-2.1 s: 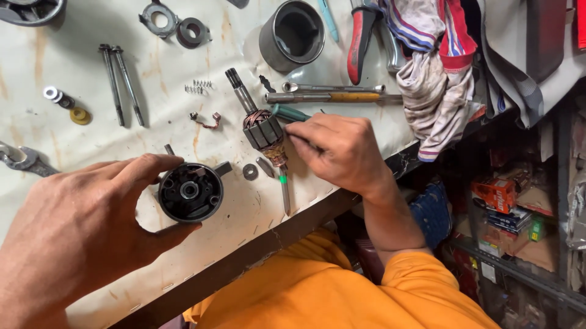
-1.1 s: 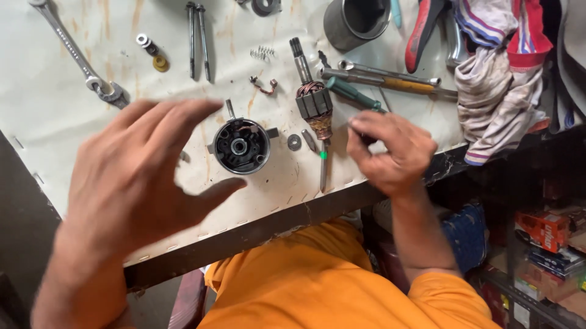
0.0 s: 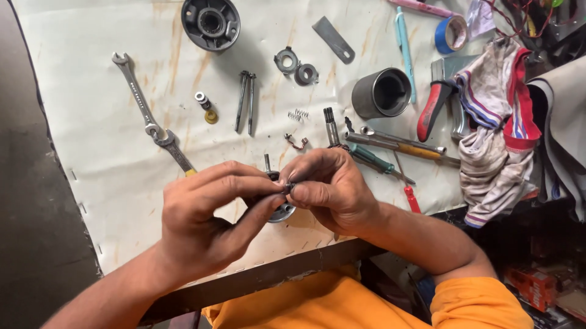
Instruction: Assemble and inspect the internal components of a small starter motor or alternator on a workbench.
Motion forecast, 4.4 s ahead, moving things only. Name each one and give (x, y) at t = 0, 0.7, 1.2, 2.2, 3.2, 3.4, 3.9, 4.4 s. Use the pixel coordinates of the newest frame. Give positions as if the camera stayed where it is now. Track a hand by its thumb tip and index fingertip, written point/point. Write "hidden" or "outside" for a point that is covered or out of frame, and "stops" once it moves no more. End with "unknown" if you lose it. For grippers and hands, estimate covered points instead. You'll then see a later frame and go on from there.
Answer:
small dark brush part: (287, 188) (287, 199) (284, 199) (283, 213) (290, 174) (285, 172) (282, 179) (264, 192)
left hand: (276, 197)/(277, 184) (273, 206)/(281, 203) (279, 210)/(278, 201) (275, 223)/(273, 209) (218, 204)/(219, 195) (224, 214)/(224, 205) (227, 200)/(223, 194) (258, 196)/(255, 187)
right hand: (300, 192)/(299, 180) (292, 207)/(299, 198) (294, 191)/(292, 191) (286, 214)/(292, 199) (287, 181)/(297, 165) (286, 180)/(294, 165) (283, 182)/(291, 169) (267, 198)/(274, 182)

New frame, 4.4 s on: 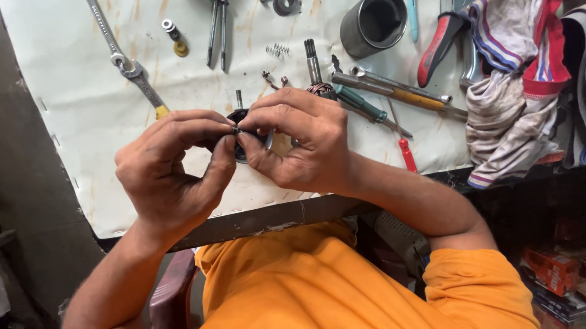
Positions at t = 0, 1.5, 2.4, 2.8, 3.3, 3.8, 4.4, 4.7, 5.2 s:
small dark brush part: (235, 131) hidden (235, 164) (237, 162) (238, 142) hidden hidden hidden hidden
left hand: (230, 135)/(225, 124) (231, 169)/(232, 152) (234, 171)/(233, 157) (232, 169)/(223, 163) (235, 175)/(225, 142) (252, 158)/(232, 104) (250, 160)/(234, 109) stops
right hand: (239, 138)/(246, 120) (243, 154)/(234, 149) (238, 160)/(238, 152) (237, 158)/(241, 148) (247, 148)/(241, 136) (252, 128)/(239, 113) (256, 147)/(235, 133) (258, 141)/(235, 134) (258, 136)/(237, 129)

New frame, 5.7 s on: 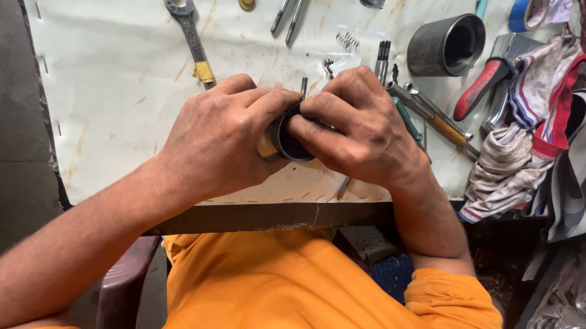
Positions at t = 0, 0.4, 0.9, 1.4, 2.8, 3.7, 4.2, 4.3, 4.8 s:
green-handled screwdriver: (413, 132) (413, 132) (413, 132) (413, 132) hidden (404, 136) (426, 86) (405, 92) (378, 107)
left hand: (286, 154)/(293, 99) (286, 153)/(289, 106) (291, 152)/(294, 103) (290, 150)/(295, 105) (289, 144)/(283, 114) (292, 157)/(283, 112) (293, 154)/(280, 114) stops
right hand: (307, 136)/(294, 120) (307, 137)/(291, 119) (308, 131)/(297, 113) (306, 135)/(293, 116) (343, 103)/(349, 90) (390, 138)/(402, 132) (429, 95)/(432, 63) (405, 100)/(411, 68) (374, 120)/(385, 91)

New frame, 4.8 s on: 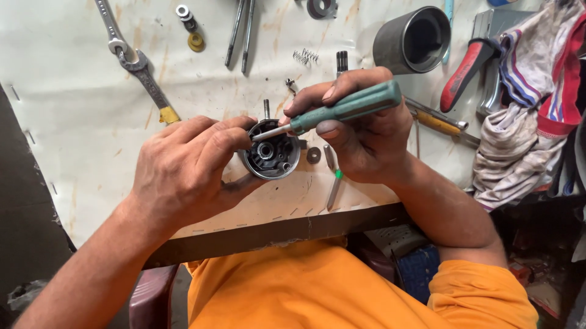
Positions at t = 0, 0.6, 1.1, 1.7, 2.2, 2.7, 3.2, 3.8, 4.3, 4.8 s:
round metal motor end cap with brush holder: (270, 150) (270, 151) (273, 151) (271, 153) (273, 151) (275, 152) (269, 158) (270, 162) (270, 167) (273, 166)
green-handled screwdriver: (326, 114) (330, 115) (332, 121) (327, 135) (327, 138) (335, 139) (359, 110) (382, 83) stops
left hand: (267, 166)/(240, 137) (264, 167)/(251, 144) (266, 163)/(254, 145) (265, 165)/(256, 148) (272, 159)/(248, 148) (267, 166)/(251, 141) (264, 166)/(255, 129) (263, 173)/(261, 133) stops
right hand: (327, 126)/(335, 94) (326, 128)/(336, 94) (324, 136)/(334, 100) (314, 152)/(328, 116) (312, 153)/(329, 118) (323, 158)/(338, 120) (406, 90)/(423, 42) (297, 157)/(285, 153) (277, 168)/(267, 155) (285, 171)/(274, 157)

